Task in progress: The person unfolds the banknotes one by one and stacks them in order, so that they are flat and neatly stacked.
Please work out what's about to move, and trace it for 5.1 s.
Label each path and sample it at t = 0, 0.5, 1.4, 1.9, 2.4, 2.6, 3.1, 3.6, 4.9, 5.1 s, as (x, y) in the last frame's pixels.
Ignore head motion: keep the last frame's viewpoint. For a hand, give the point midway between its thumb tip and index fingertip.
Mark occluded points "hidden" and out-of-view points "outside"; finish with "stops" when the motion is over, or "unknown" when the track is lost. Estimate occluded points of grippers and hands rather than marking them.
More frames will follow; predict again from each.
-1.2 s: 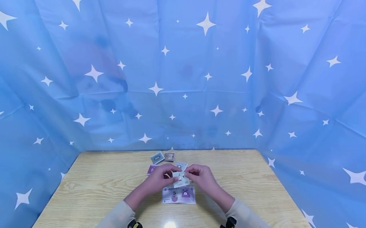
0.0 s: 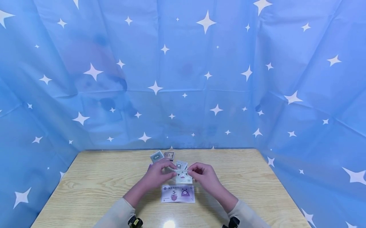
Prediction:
pale green toy banknote: (181, 177) (178, 177) (179, 186) (179, 192) stops
left hand: (182, 173) (181, 172) (177, 181) (177, 186) (176, 189) (175, 190) (175, 190) (175, 190) (179, 167) (183, 162)
right hand: (192, 173) (192, 172) (196, 180) (195, 186) (195, 188) (194, 188) (194, 190) (194, 189) (193, 169) (191, 166)

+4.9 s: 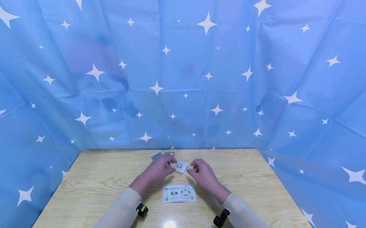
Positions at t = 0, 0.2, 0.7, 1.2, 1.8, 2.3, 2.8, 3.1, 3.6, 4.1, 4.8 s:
white and brown toy banknote: (181, 167) (181, 167) (182, 166) (181, 167) (182, 167) (182, 168) (182, 168) (182, 168) (182, 172) (182, 177) (184, 178)
left hand: (180, 167) (183, 162) (187, 164) (185, 166) (185, 166) (185, 165) (185, 163) (185, 163) (184, 166) (185, 172) (187, 174)

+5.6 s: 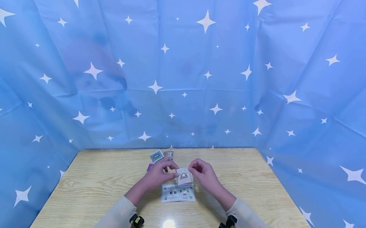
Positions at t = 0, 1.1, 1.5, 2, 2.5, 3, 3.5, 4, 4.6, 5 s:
white and brown toy banknote: (184, 177) (177, 177) (179, 180) (179, 188) (178, 191) (178, 192) stops
left hand: (183, 173) (183, 173) (180, 174) (178, 181) (177, 184) (176, 186) (176, 187) (176, 188) (176, 188) (176, 184)
right hand: (194, 169) (194, 171) (195, 173) (195, 181) (194, 185) (193, 186) (193, 187) (193, 188) (193, 187) (193, 185)

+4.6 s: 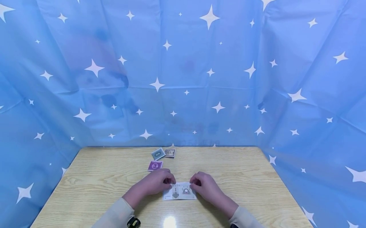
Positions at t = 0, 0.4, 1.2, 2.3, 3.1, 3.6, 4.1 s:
left hand: (177, 186) (177, 183) (166, 172) (157, 165) (157, 168) (156, 168) (159, 165)
right hand: (195, 186) (195, 183) (187, 174) (163, 165) (162, 169) (164, 167) (166, 164)

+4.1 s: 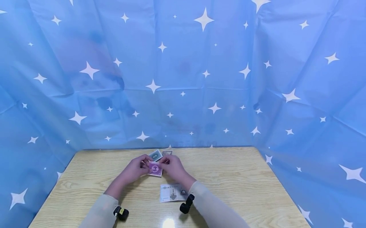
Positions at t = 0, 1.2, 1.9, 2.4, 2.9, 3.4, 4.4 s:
magenta toy banknote: (155, 169) (172, 173) (180, 178) (180, 180) (180, 180) (181, 179) (175, 180)
left hand: (156, 167) (172, 172) (180, 176) stops
right hand: (163, 165) (178, 168) (186, 172) (187, 174) stops

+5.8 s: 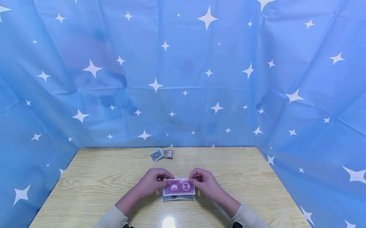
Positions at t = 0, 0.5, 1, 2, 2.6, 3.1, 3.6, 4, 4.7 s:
left hand: (177, 182) (177, 184) (178, 187) (176, 190) (176, 189) (176, 187) (173, 176) (163, 163) (158, 154)
right hand: (194, 182) (192, 185) (192, 185) (191, 188) (191, 188) (190, 187) (187, 180) (180, 167) (166, 152)

